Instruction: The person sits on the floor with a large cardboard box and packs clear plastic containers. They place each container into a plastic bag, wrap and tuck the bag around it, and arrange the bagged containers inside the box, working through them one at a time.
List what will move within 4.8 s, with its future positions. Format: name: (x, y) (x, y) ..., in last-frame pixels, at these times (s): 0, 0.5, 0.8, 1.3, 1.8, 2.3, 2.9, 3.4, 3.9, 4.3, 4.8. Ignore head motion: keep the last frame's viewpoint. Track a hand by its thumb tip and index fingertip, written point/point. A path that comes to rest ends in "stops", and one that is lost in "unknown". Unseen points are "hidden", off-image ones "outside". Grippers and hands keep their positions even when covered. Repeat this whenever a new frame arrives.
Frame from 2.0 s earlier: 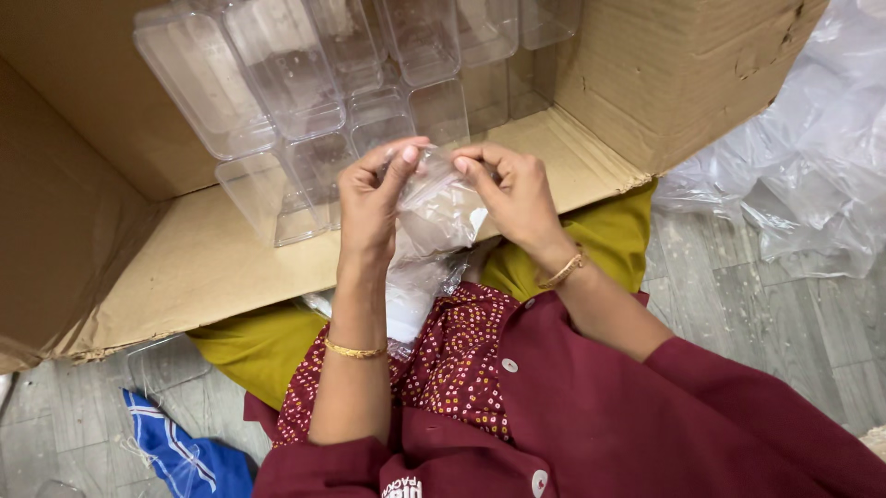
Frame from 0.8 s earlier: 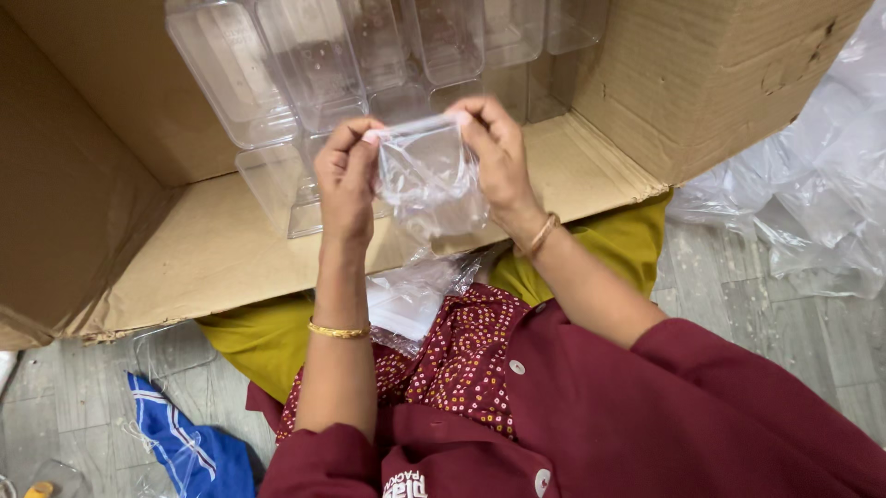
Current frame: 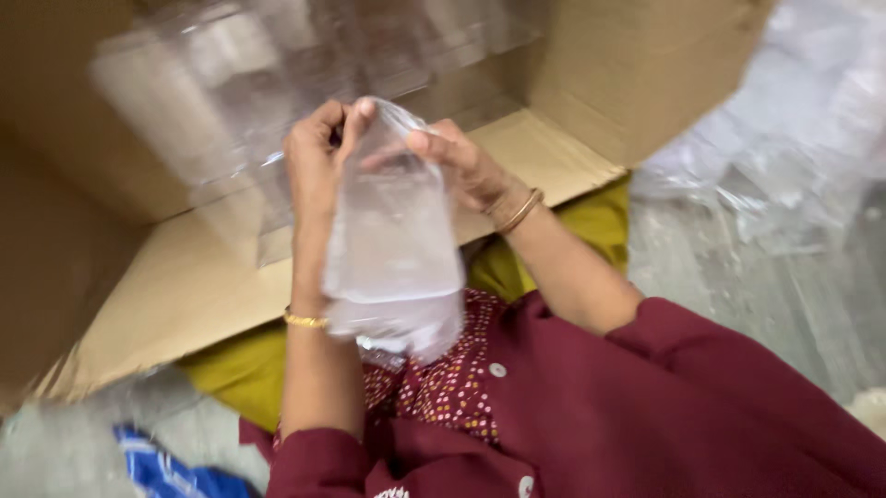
clear plastic bag: (395, 235) (849, 92) hidden hidden hidden hidden hidden hidden hidden hidden hidden
clear plastic container: (395, 249) (844, 88) hidden hidden hidden hidden hidden hidden hidden hidden hidden
printed packet of plastic bags: (388, 349) (388, 349) (388, 349) (388, 349) (477, 284) (583, 201) (478, 195) (467, 193) (477, 167) (475, 166) (462, 184)
left hand: (366, 103)/(357, 134) (464, 149)/(467, 143) (463, 133)/(473, 139) (306, 203)/(341, 209) (344, 198)/(383, 192) (486, 216)/(489, 187) (412, 231)/(415, 182) (413, 248)/(423, 177) (413, 237)/(418, 164) (417, 218)/(413, 143) (434, 205)/(428, 159)
right hand: (417, 132)/(377, 154) outside (878, 67)/outside (518, 265)/(506, 230) (522, 233)/(509, 230) outside/(673, 0) (609, 117)/(556, 125) (496, 148)/(480, 115) (552, 53)/(561, 55) (546, 87)/(544, 86) (510, 104)/(510, 91)

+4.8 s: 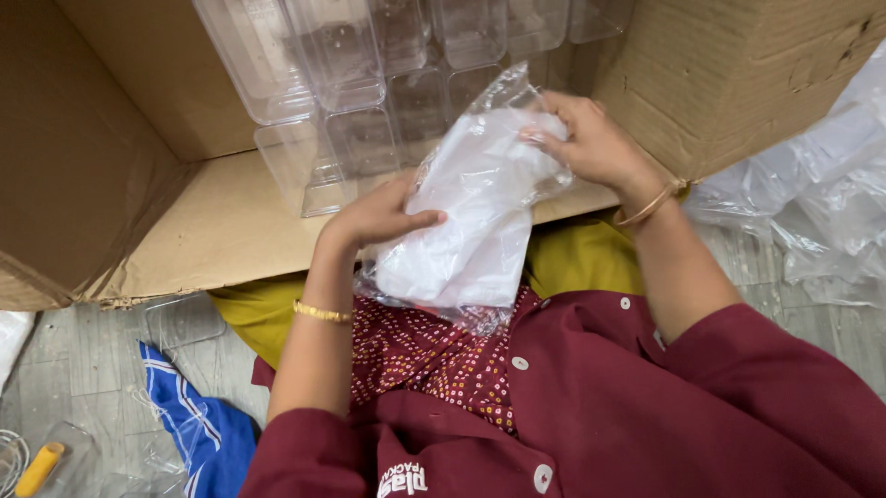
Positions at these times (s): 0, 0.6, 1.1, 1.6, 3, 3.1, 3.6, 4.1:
printed packet of plastic bags: (468, 214) (428, 268) (435, 269) (446, 240) (467, 311) stops
bunch of translucent white plastic bags: hidden hidden hidden hidden (497, 29) (394, 94) (370, 228) (378, 258)
left hand: (442, 221)/(444, 175) (380, 286)/(363, 280) (413, 301)/(395, 284) (466, 257)/(476, 237) (351, 174)/(403, 164) (294, 146)/(360, 137) (352, 180)/(361, 179) (358, 194)/(369, 182)
right hand: (526, 141)/(528, 128) (423, 229)/(412, 192) (435, 230)/(432, 200) (471, 252)/(457, 239) (461, 98)/(472, 59) (407, 188)/(409, 154) (384, 315)/(352, 278) (402, 175)/(402, 173)

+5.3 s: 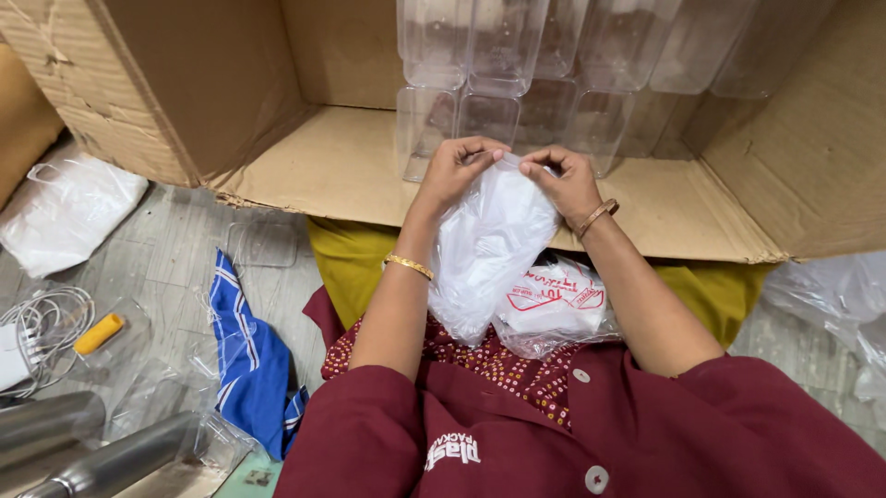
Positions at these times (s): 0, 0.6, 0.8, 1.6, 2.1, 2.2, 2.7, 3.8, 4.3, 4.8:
bunch of translucent white plastic bags: (487, 246) (489, 246) (485, 251) (472, 258) (435, 170) (435, 171) (455, 159) (455, 249) (468, 253) (475, 254)
clear plastic bag: hidden hidden hidden (515, 188) (516, 95) (512, 96) (530, 45) (544, 227) hidden hidden
clear plastic container: (505, 41) (505, 41) (505, 41) (505, 41) (505, 41) (516, 12) (536, 27) (548, 248) hidden hidden
left hand: (500, 156)/(506, 149) (505, 158)/(488, 156) (506, 156)/(502, 152) (477, 124)/(480, 146) outside outside outside (552, 113)/(529, 135) (477, 143)/(481, 129) (485, 166)/(492, 156)
right hand: (523, 169)/(525, 162) (527, 163)/(522, 160) (527, 161)/(518, 159) (565, 144)/(556, 164) outside outside outside (571, 149)/(533, 158) unknown

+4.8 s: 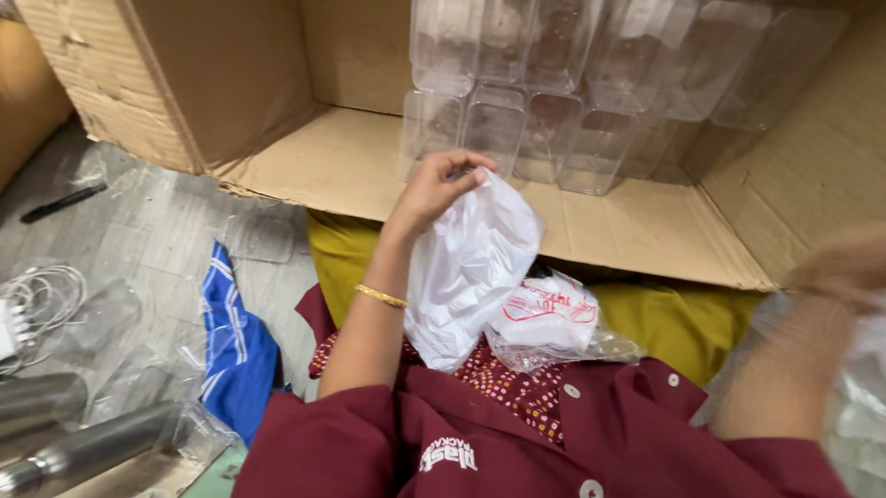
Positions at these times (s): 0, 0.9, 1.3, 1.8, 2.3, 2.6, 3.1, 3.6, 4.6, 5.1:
bunch of translucent white plastic bags: (468, 266) (485, 260) (485, 259) (475, 256) (412, 220) (401, 208) (405, 228) (442, 235) (463, 259) (489, 255)
clear plastic bag: hidden hidden hidden (511, 202) (502, 158) (497, 165) (488, 199) (554, 190) (560, 246) hidden
clear plastic container: (494, 131) (494, 131) (494, 131) (494, 131) (494, 131) (494, 131) (500, 136) (549, 163) (562, 254) hidden
left hand: (484, 177)/(492, 167) (510, 168)/(497, 172) (514, 169)/(505, 168) (500, 152)/(505, 168) (471, 96)/(467, 65) (478, 106)/(492, 79) (474, 118)/(490, 107) (516, 131)/(522, 113) (571, 144)/(573, 135) (519, 159)/(519, 157)

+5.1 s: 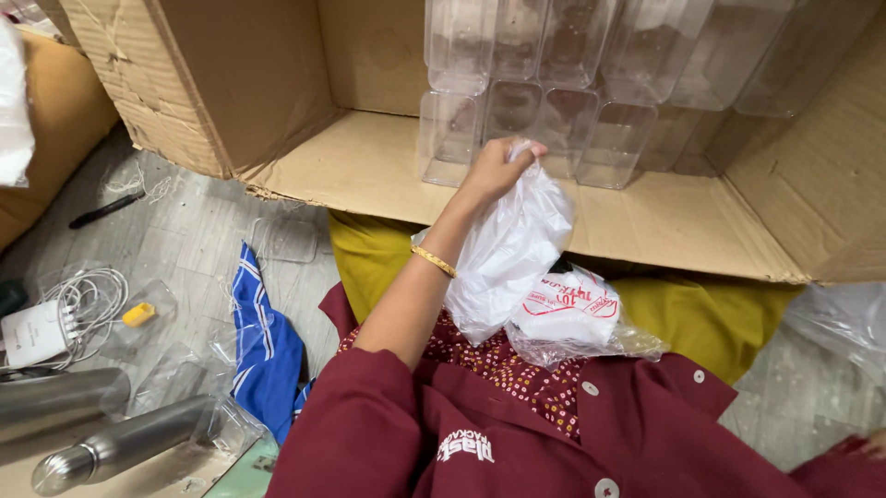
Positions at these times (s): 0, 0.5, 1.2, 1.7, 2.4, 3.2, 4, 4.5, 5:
bunch of translucent white plastic bags: (509, 249) (506, 249) (504, 256) (430, 227) (448, 158) (429, 201) (468, 231) (454, 211) (491, 223)
clear plastic bag: hidden hidden hidden (516, 157) (524, 103) (521, 179) (701, 207) outside hidden
clear plastic container: hidden hidden hidden hidden (493, 41) (519, 193) (692, 212) outside hidden
left hand: (539, 151)/(539, 149) (529, 140)/(543, 153) (533, 159)/(524, 158) (469, 107)/(455, 116) (444, 4)/(451, 0) (473, 81)/(450, 45) (516, 123)/(493, 80) (477, 106)/(482, 101) (508, 101)/(522, 121)

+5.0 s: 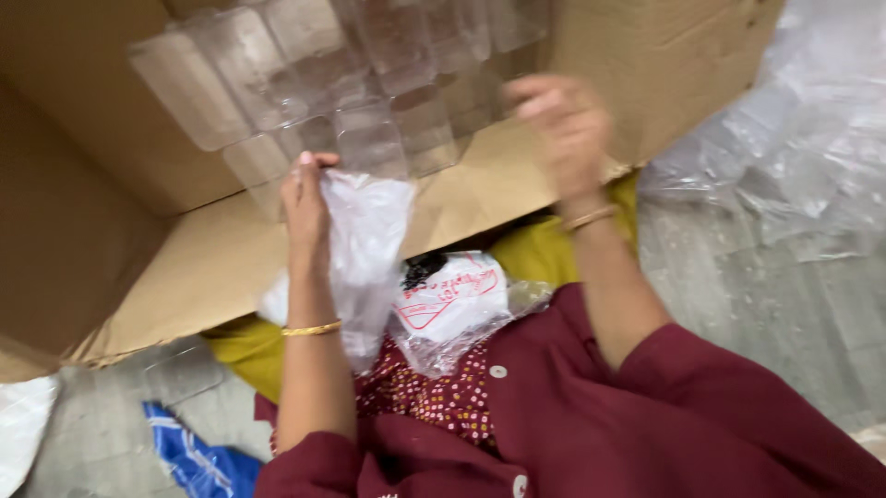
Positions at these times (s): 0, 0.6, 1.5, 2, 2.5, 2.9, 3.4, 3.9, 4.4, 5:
bunch of translucent white plastic bags: (357, 263) (384, 280) (373, 260) (382, 288) (384, 262) (389, 252) (400, 263) (396, 284) (396, 278) (396, 234)
clear plastic bag: hidden (389, 213) (415, 182) (402, 126) (460, 187) (733, 216) (705, 206) stops
clear plastic container: (371, 138) (371, 138) (371, 138) (402, 158) (457, 207) (735, 213) (705, 206) stops
clear plastic bag: hidden hidden hidden hidden hidden hidden hidden (414, 220) (421, 194) (441, 162)
left hand: (304, 156)/(333, 162) (362, 175)/(367, 184) (337, 133)/(341, 130) (363, 176)/(360, 164) (377, 118)/(371, 104) (366, 142)/(374, 136) (374, 151)/(391, 150) (387, 162)/(400, 160) (360, 131)/(370, 142) (390, 106)/(385, 92)
right hand: (544, 114)/(541, 96) (404, 165)/(401, 164) (392, 103)/(387, 104) (430, 162)/(426, 152) (528, 159)/(516, 141) (804, 228)/(784, 219) (525, 166)/(520, 137) (433, 151)/(424, 148) (472, 110)/(470, 131) (461, 88)/(457, 83)

